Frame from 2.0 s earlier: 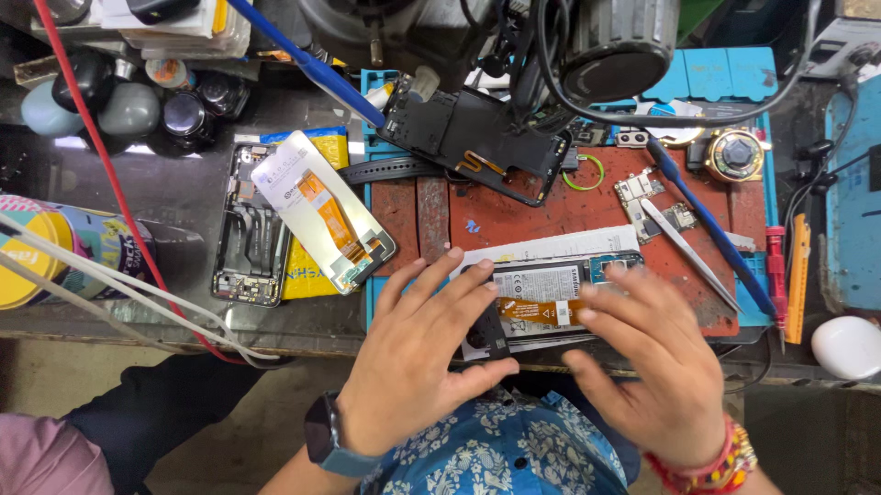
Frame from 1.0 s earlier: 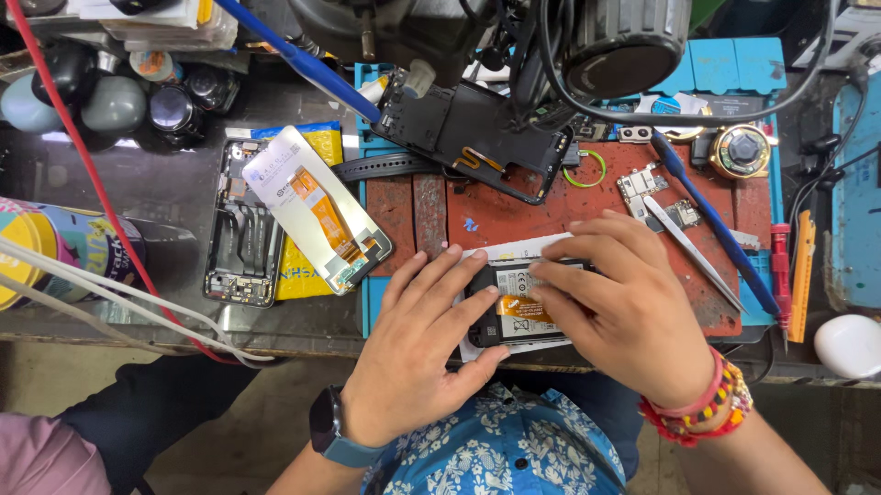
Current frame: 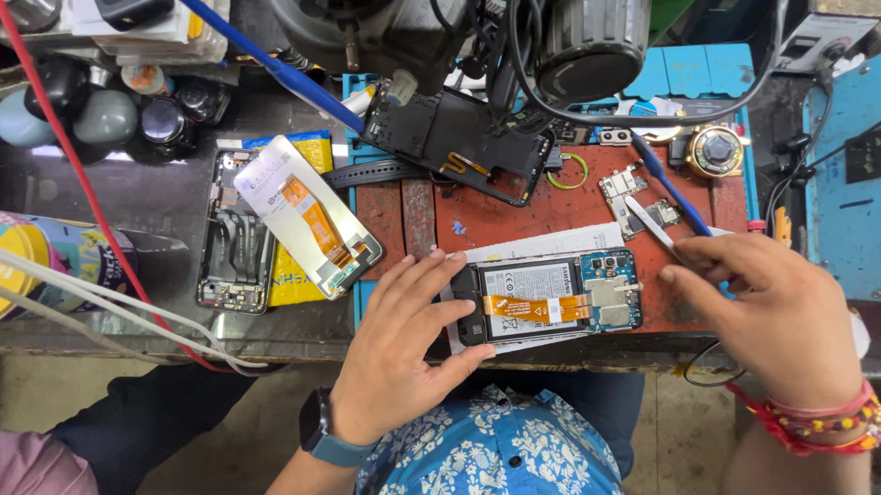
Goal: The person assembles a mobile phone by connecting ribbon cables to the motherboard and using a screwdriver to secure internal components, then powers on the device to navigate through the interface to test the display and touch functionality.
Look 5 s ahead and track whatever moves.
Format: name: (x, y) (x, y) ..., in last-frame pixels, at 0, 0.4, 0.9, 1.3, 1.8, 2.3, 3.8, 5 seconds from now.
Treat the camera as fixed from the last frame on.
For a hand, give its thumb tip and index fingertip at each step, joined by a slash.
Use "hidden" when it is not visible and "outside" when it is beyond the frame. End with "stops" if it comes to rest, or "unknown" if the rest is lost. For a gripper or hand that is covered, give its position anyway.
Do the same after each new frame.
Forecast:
metal tweezers: (669, 245) (706, 253) (504, 366) (500, 360) (508, 367) (581, 346) (656, 245) (656, 245)
small black speaker cover: (468, 305) (468, 305) (456, 299) (452, 295) (448, 296) (425, 301) (466, 350) (510, 378)
blue cleaning brush: (681, 203) (681, 203) (681, 203) (681, 203) (681, 203) (681, 203) (701, 209) (627, 403)
left hand: (489, 355)/(467, 309) (486, 356)/(465, 304) (480, 355)/(464, 304) (475, 355)/(463, 307) (474, 352)/(459, 312) (382, 274)/(401, 285) (475, 354)/(456, 342) (539, 395)/(530, 372)
right hand: (680, 267)/(692, 242) (712, 276)/(715, 264) (507, 374)/(485, 324) (500, 362)/(481, 318) (501, 355)/(492, 317) (539, 341)/(536, 304) (728, 232)/(741, 215) (683, 452)/(653, 420)

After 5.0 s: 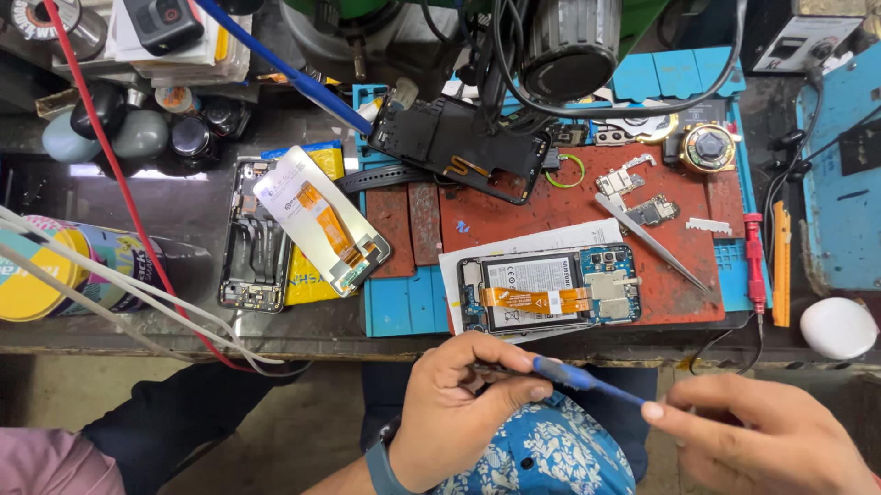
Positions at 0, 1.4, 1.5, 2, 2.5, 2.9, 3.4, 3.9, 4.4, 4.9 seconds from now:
small black speaker cover: (502, 368) (504, 412) (516, 412) (513, 407) (521, 437) (529, 466) (512, 422) (454, 358) (518, 366) (524, 342)
blue cleaning brush: (619, 395) (634, 441) (649, 436) (647, 437) (776, 474) outside (665, 448) (752, 251) (653, 237) (653, 237)
left hand: (535, 389)/(526, 367) (534, 430)/(521, 415) (540, 424)/(525, 407) (531, 417)/(520, 400) (552, 463)/(534, 449) (573, 469)/(558, 456) (543, 433)/(526, 416) (473, 370)/(448, 345) (500, 384)/(498, 366) (522, 395)/(533, 358)
right hand: (683, 446)/(649, 413) outside/(707, 464) outside/(701, 459) (734, 485)/(690, 453) outside/(716, 472) outside/(703, 475) (740, 493)/(712, 463) (778, 320)/(776, 300) (665, 326)/(667, 300) (542, 362)/(535, 319)

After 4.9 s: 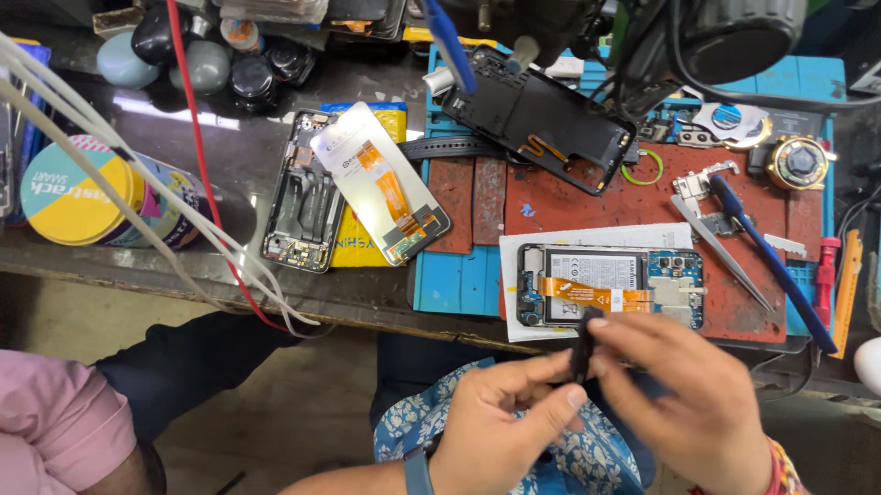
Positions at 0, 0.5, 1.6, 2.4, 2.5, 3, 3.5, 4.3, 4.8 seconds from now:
opened phone with battery and orange ribbon cable: (610, 287) (610, 287) (605, 284) (609, 284) (609, 285) (607, 287) (613, 257) stops
small black speaker cover: (584, 345) (565, 296) (525, 277) (529, 274) (529, 274) (527, 281) (543, 299) stops
left hand: (575, 400)/(588, 363) (535, 369)/(535, 334) (495, 304)/(511, 265) (491, 291)/(518, 263) (493, 292)/(526, 257) (502, 293)/(526, 258) (506, 303)/(528, 285) (541, 343)/(545, 298) (558, 353)/(554, 310)
right hand: (599, 369)/(604, 323) (576, 342)/(580, 315) (530, 333)/(520, 297) (546, 339)/(523, 300) (544, 338)/(522, 302) (547, 336)/(530, 306) (577, 349)/(563, 327) (603, 334)/(590, 319) (618, 327)/(608, 317)

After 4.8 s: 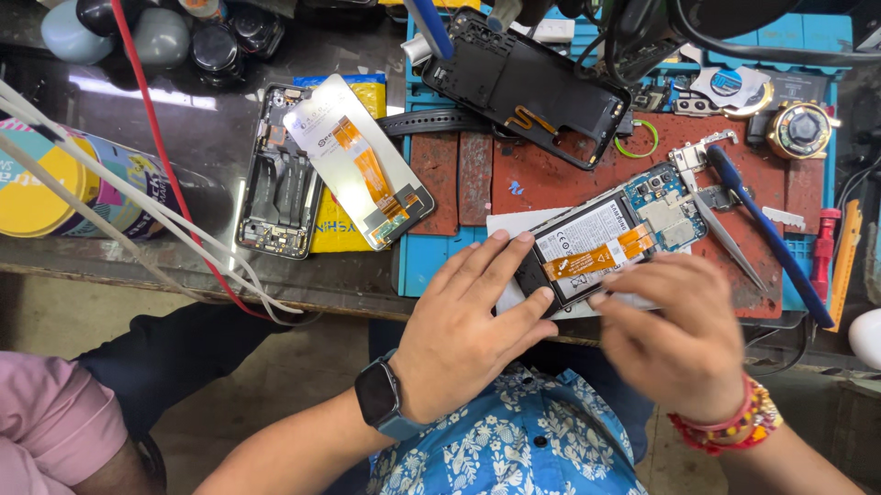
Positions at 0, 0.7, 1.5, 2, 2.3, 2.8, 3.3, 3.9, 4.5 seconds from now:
left hand: (549, 336)/(544, 292) (548, 326)/(537, 241) (534, 329)/(511, 211) (535, 326)/(504, 206) (535, 322)/(502, 203) (539, 320)/(500, 202) (532, 326)/(504, 209) (528, 316)/(524, 258) (531, 325)/(523, 260)
right hand: (611, 307)/(600, 298) (585, 321)/(584, 304) (574, 343)/(557, 304) (572, 337)/(554, 309) (591, 330)/(560, 296) (586, 330)/(553, 293) (569, 340)/(544, 303) (565, 333)/(537, 300) (577, 331)/(549, 305)

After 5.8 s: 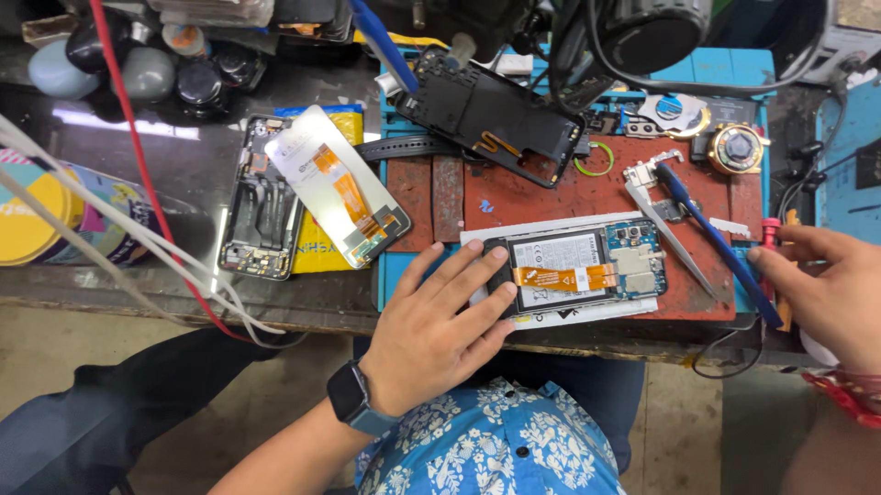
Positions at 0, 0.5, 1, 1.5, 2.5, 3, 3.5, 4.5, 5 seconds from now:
opened phone with battery and orange ribbon cable: (573, 267) (565, 273) (552, 267) (549, 276) (548, 280) (564, 277) (561, 276) (527, 276) (527, 276)
red precision screwdriver: (769, 256) (618, 202) (601, 204) (517, 138) (563, 127) (652, 137) (658, 162) (581, 233) (571, 269)
black phone back housing: (491, 118) (491, 118) (527, 152) (505, 154) (511, 147) (524, 149) stops
black plastic motherboard cover: (439, 94) (439, 94) (457, 118) (476, 143) (504, 152) (596, 165) (587, 166) stops
left hand: (505, 325)/(507, 288) (507, 325)/(509, 291) (505, 326)/(505, 289) (505, 327)/(506, 290) (506, 329)/(505, 291) (507, 329)/(506, 294) (507, 328)/(506, 293) (485, 289)/(466, 248) (487, 287)/(482, 269)
right hand: (760, 253)/(776, 235) (600, 205)/(601, 181) (588, 212)/(589, 186) (477, 153)/(516, 123) (529, 135)/(531, 119) (612, 133)/(643, 94) (699, 119)/(644, 143) (597, 220)/(586, 217) (584, 257)/(579, 253)

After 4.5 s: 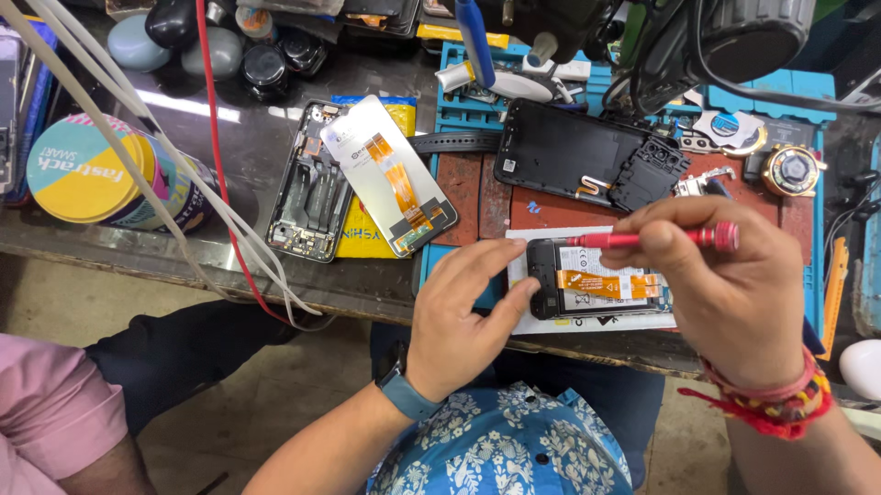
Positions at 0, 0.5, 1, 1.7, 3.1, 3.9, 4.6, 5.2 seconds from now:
opened phone with battery and orange ribbon cable: (611, 278) (611, 278) (611, 278) (611, 278) (575, 268) (569, 284) (561, 293) (610, 280)
red precision screwdriver: (647, 239) (632, 274) (632, 282) (628, 286) (620, 287) (569, 280) (570, 282) (637, 180)
left hand: (532, 287)/(519, 245) (534, 285)/(531, 268) (533, 288)/(529, 275) (532, 288)/(528, 275) (554, 331)/(543, 273) (549, 329)/(539, 270) (552, 329)/(544, 269) (554, 335)/(542, 277)
right hand: (658, 229)/(643, 226) (638, 265)/(632, 261) (622, 278)/(623, 274) (610, 288)/(613, 279) (590, 299)/(603, 278) (568, 303)/(580, 273) (572, 307)/(567, 272) (613, 186)/(643, 159)

